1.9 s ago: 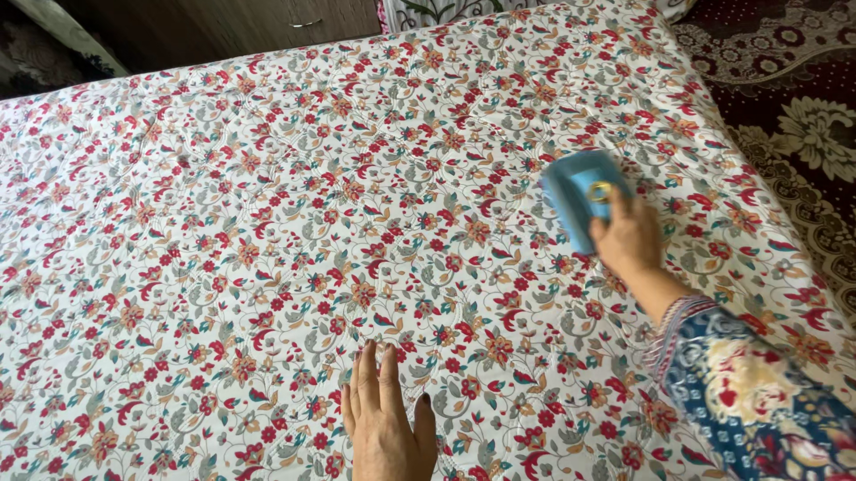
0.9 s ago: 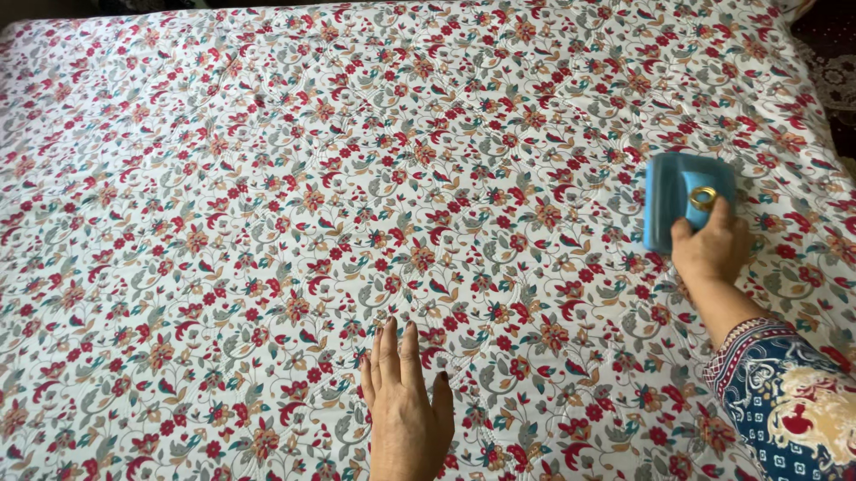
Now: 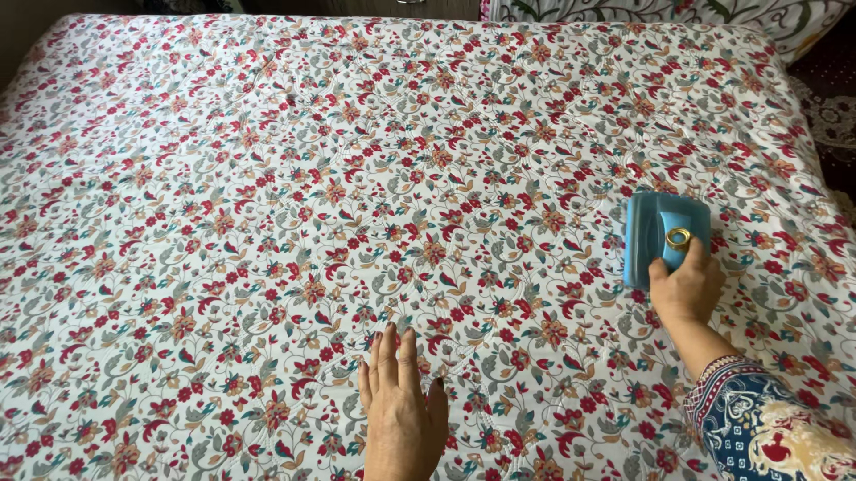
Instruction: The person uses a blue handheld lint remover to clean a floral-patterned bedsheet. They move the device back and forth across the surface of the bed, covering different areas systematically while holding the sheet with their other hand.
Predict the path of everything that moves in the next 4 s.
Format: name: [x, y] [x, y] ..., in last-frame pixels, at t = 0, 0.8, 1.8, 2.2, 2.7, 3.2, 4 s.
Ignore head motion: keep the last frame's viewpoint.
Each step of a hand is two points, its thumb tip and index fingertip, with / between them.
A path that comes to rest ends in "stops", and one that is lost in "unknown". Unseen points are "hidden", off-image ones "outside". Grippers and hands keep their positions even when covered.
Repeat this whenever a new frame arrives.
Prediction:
blue handheld lint remover: [667, 240] [611, 251] [559, 268] [331, 390] [464, 269] [299, 380] [209, 441]
left hand: [437, 384]/[403, 328] [309, 403]/[283, 351] [259, 424]/[214, 384] [257, 419]/[216, 381] [213, 450]/[162, 417] [198, 475]/[144, 444] outside
right hand: [648, 261]/[683, 236] [609, 273]/[632, 244] [555, 289]/[582, 260] [358, 401]/[340, 365] [465, 294]/[484, 256] [329, 392]/[306, 359] [248, 443]/[218, 411]

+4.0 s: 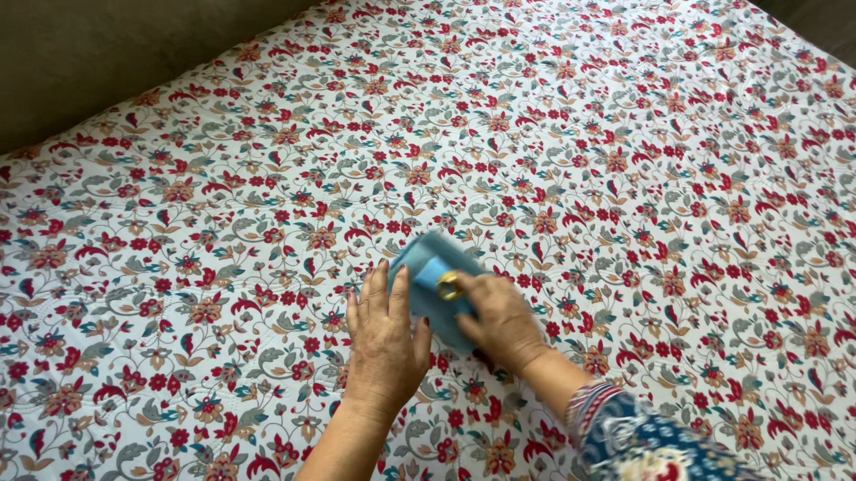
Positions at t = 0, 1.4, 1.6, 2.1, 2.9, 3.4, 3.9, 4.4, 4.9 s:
blue handheld lint remover: [441, 289] [475, 262] [421, 283] [640, 271] [698, 314] [566, 289] [643, 289] [749, 327] [779, 336]
left hand: [421, 322]/[398, 271] [432, 337]/[408, 285] [440, 328]/[421, 274] [453, 310]/[438, 256] [476, 302]/[468, 250] [470, 315]/[466, 261] [517, 324]/[527, 265] [690, 337]/[723, 279] [799, 393]/[833, 352]
right hand: [464, 313]/[463, 274] [491, 293]/[494, 253] [450, 320]/[443, 275] [634, 291]/[668, 268] [685, 338]/[728, 321] [578, 318]/[590, 283] [637, 314]/[664, 284] [736, 349]/[778, 326] [751, 355]/[798, 344]

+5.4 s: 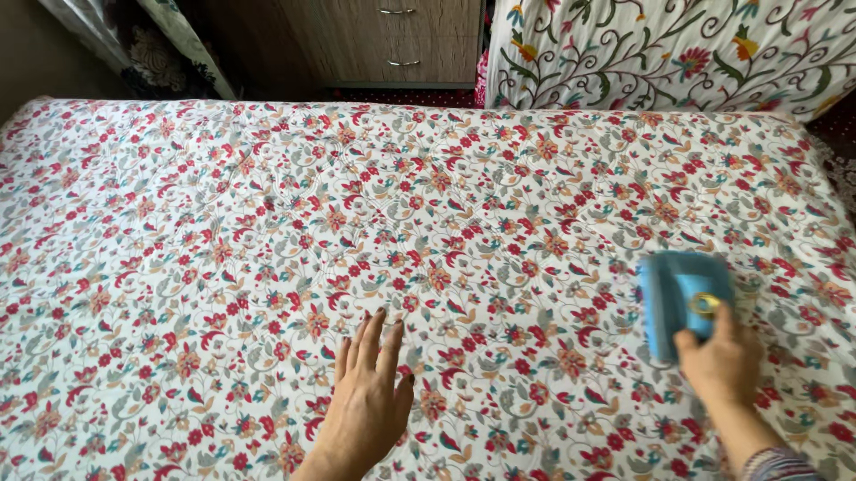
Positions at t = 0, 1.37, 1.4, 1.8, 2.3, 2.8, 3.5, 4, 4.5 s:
blue handheld lint remover: [687, 306] [401, 306] [386, 310] [657, 285] [413, 280] [640, 251] [666, 231] [453, 288] [646, 280]
left hand: [409, 380]/[398, 320] [401, 365]/[380, 311] [400, 363]/[379, 312] [389, 362]/[360, 315] [391, 375]/[366, 324] [400, 376]/[374, 325] [409, 394]/[382, 340] [432, 387]/[411, 327] [441, 377]/[421, 321]
right hand: [681, 329]/[721, 305] [426, 339]/[433, 296] [409, 348]/[411, 302] [645, 308]/[690, 278] [429, 304]/[437, 257] [628, 273]/[665, 248] [649, 255]/[692, 224] [474, 315]/[483, 267] [639, 307]/[676, 274]

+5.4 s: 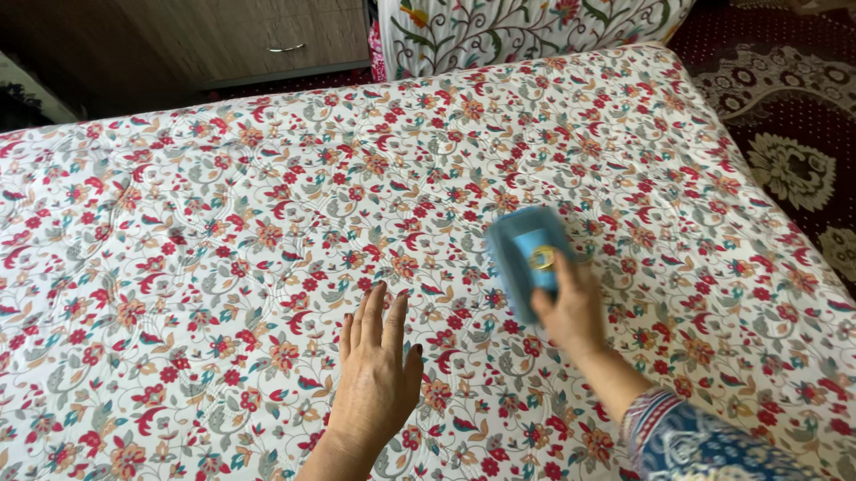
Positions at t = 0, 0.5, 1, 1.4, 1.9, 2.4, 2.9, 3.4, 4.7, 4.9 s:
blue handheld lint remover: [532, 261] [666, 273] [488, 306] [661, 290] [409, 324] [516, 273] [452, 273] [320, 310] [515, 231] [469, 254]
left hand: [415, 351]/[396, 295] [414, 353]/[396, 297] [432, 344]/[419, 289] [358, 348]/[333, 297] [359, 348]/[335, 295] [314, 358]/[278, 315] [288, 379]/[248, 334] [289, 397]/[246, 351] [307, 399]/[269, 352] [314, 395]/[278, 347]
right hand: [538, 293]/[557, 252] [664, 297]/[696, 269] [500, 336]/[507, 295] [641, 311]/[678, 289] [427, 350]/[423, 311] [512, 300]/[540, 264] [463, 299]/[471, 256] [336, 339]/[333, 294] [516, 257]/[541, 217] [474, 281]/[493, 238]

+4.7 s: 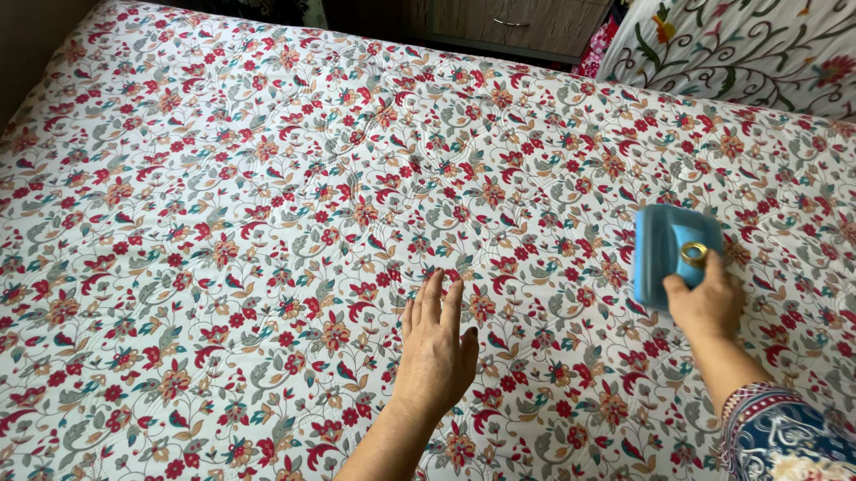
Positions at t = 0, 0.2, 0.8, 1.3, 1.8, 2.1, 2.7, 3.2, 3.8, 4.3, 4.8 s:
blue handheld lint remover: [678, 255] [625, 261] [693, 281] [534, 297] [737, 326] [584, 314] [755, 353] [738, 362] [616, 348] [832, 318] [638, 285]
left hand: [470, 334]/[452, 280] [477, 334]/[462, 279] [493, 316]/[484, 262] [539, 316]/[535, 259] [548, 320]/[549, 265] [580, 336]/[587, 277] [603, 349]/[610, 293] [593, 368]/[605, 311] [612, 396]/[629, 339] [563, 380]/[578, 320] [660, 340]/[680, 283]
right hand: [671, 281]/[714, 251] [622, 289]/[658, 254] [685, 309]/[730, 282] [539, 327]/[550, 284] [720, 350]/[769, 333] [591, 342]/[612, 305] [737, 373]/[787, 359] [736, 395]/[776, 367] [624, 380]/[648, 343] [817, 340]/outside [648, 310]/[658, 277]

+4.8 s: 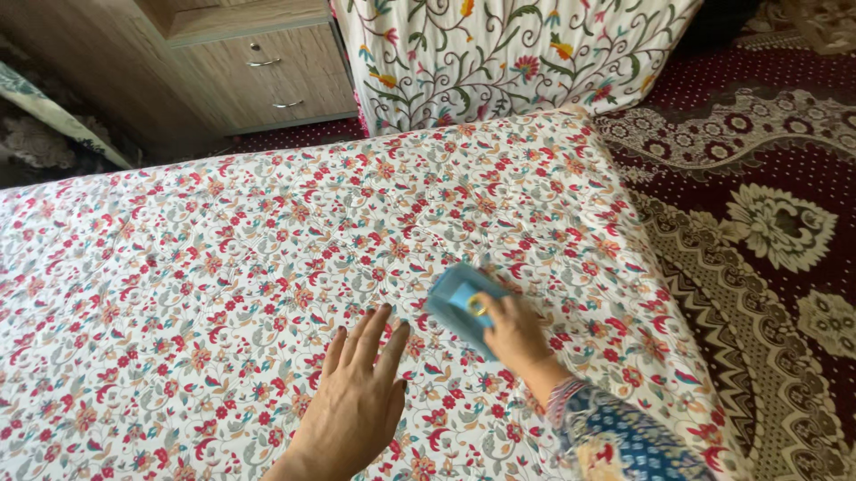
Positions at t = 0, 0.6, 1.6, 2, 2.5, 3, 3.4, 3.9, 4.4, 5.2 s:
blue handheld lint remover: [471, 307] [459, 287] [433, 298] [604, 227] [416, 278] [467, 258] [494, 270] [459, 317] [517, 213] [520, 240]
left hand: [398, 385]/[399, 327] [405, 364]/[379, 320] [441, 318]/[408, 285] [416, 340]/[383, 304] [372, 399]/[336, 358] [404, 439]/[384, 375] [439, 408]/[421, 348] [455, 401]/[429, 349] [425, 433]/[398, 375] [359, 477]/[327, 426]
right hand: [488, 327]/[482, 295] [469, 310]/[469, 273] [460, 323]/[447, 285] [593, 249]/[622, 216] [434, 295]/[425, 262] [478, 275]/[477, 246] [510, 283]/[502, 255] [476, 336]/[468, 300] [519, 235]/[525, 202] [528, 257]/[536, 225]

